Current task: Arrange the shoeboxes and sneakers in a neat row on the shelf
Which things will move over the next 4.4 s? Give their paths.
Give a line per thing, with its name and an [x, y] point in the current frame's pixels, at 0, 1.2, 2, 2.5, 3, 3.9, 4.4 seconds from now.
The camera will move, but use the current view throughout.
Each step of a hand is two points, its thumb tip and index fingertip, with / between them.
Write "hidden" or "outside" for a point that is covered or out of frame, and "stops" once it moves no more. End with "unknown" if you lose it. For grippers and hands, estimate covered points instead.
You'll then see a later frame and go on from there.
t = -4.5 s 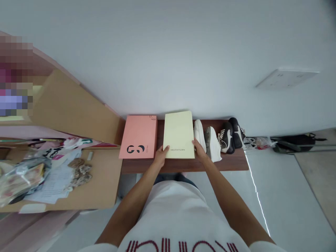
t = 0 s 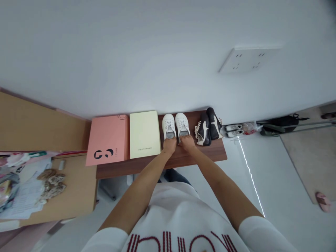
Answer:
black sneaker with white stripe: [203, 130] [202, 130] [202, 122] [201, 122] [201, 120] [195, 128] [195, 128]
black sneaker with white stripe: [214, 124] [213, 123] [215, 123] [213, 122] [214, 120] [207, 126] [207, 126]
left hand: [174, 143]/[174, 142] [204, 147]/[199, 140] [207, 137]/[207, 134] [206, 136]/[206, 134] [207, 129]/[206, 126] [87, 178]/[89, 177] [82, 155]/[93, 153]
right hand: [180, 144]/[181, 141] [213, 139]/[216, 132] [214, 139]/[214, 135] [212, 137]/[213, 134] [211, 132]/[211, 128] [141, 165]/[141, 161] [117, 153]/[124, 153]

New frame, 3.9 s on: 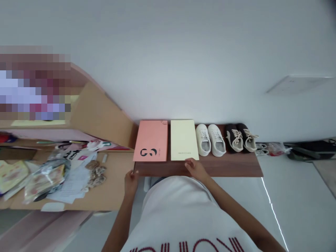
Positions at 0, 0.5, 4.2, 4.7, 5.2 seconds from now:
left hand: [137, 170]/[135, 170] [135, 149]/[140, 150] [242, 148]/[239, 145] unknown
right hand: [185, 165]/[184, 162] [161, 152]/[162, 153] unknown

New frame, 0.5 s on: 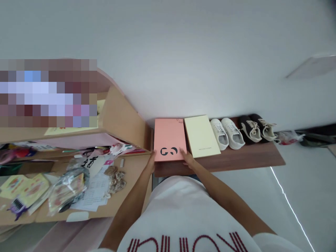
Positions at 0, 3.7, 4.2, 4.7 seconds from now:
black sneaker with white stripe: [250, 130] [249, 128] [254, 128] [260, 128]
black sneaker with white stripe: [264, 127] hidden hidden [273, 125]
left hand: [156, 150]/[158, 151] [260, 139]/[256, 136] unknown

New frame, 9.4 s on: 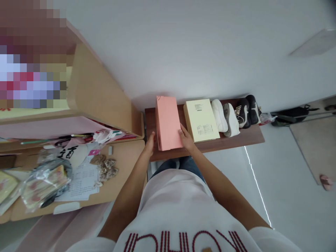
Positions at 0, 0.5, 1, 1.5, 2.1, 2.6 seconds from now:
left hand: [154, 133]/[155, 133] [162, 132]/[166, 135] [155, 135]/[152, 130] [153, 136]/[148, 130] [152, 135]/[147, 130] [171, 132]/[168, 124]
right hand: [180, 129]/[179, 124] [186, 129]/[185, 124] [180, 132]/[179, 130] [176, 130]/[176, 128] [175, 131]/[176, 127] [206, 127]/[205, 124]

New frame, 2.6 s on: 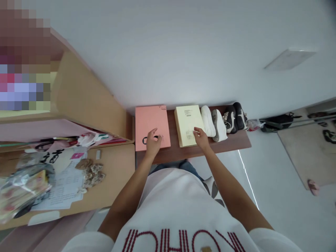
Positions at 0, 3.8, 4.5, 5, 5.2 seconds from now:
left hand: [159, 136]/[156, 129] [182, 132]/[181, 132] [178, 132]/[176, 130] stops
right hand: [193, 132]/[193, 129] [202, 132]/[203, 125] [197, 131]/[195, 127] [196, 130]/[194, 127] [195, 130]/[193, 127]

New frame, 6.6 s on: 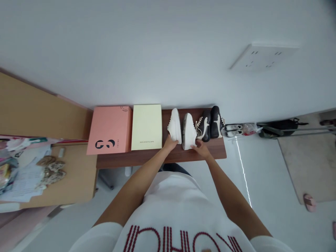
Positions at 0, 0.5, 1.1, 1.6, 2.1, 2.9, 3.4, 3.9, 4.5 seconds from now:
white sneaker: [189, 131] [188, 130] [189, 127] [187, 124] stops
left hand: [177, 142]/[172, 135] [177, 142]/[172, 137] [179, 139]/[177, 134] [177, 139]/[177, 135] [176, 139]/[177, 135] [176, 140]/[175, 136] [191, 140]/[193, 137] [205, 143]/[201, 137] [208, 138]/[207, 134]
right hand: [191, 145]/[195, 141] [187, 147]/[190, 144] [188, 143]/[190, 139] [185, 140]/[186, 137] [183, 140]/[184, 137] [182, 140]/[183, 138] [196, 137]/[195, 135] [211, 136]/[217, 130] [215, 138]/[215, 135]

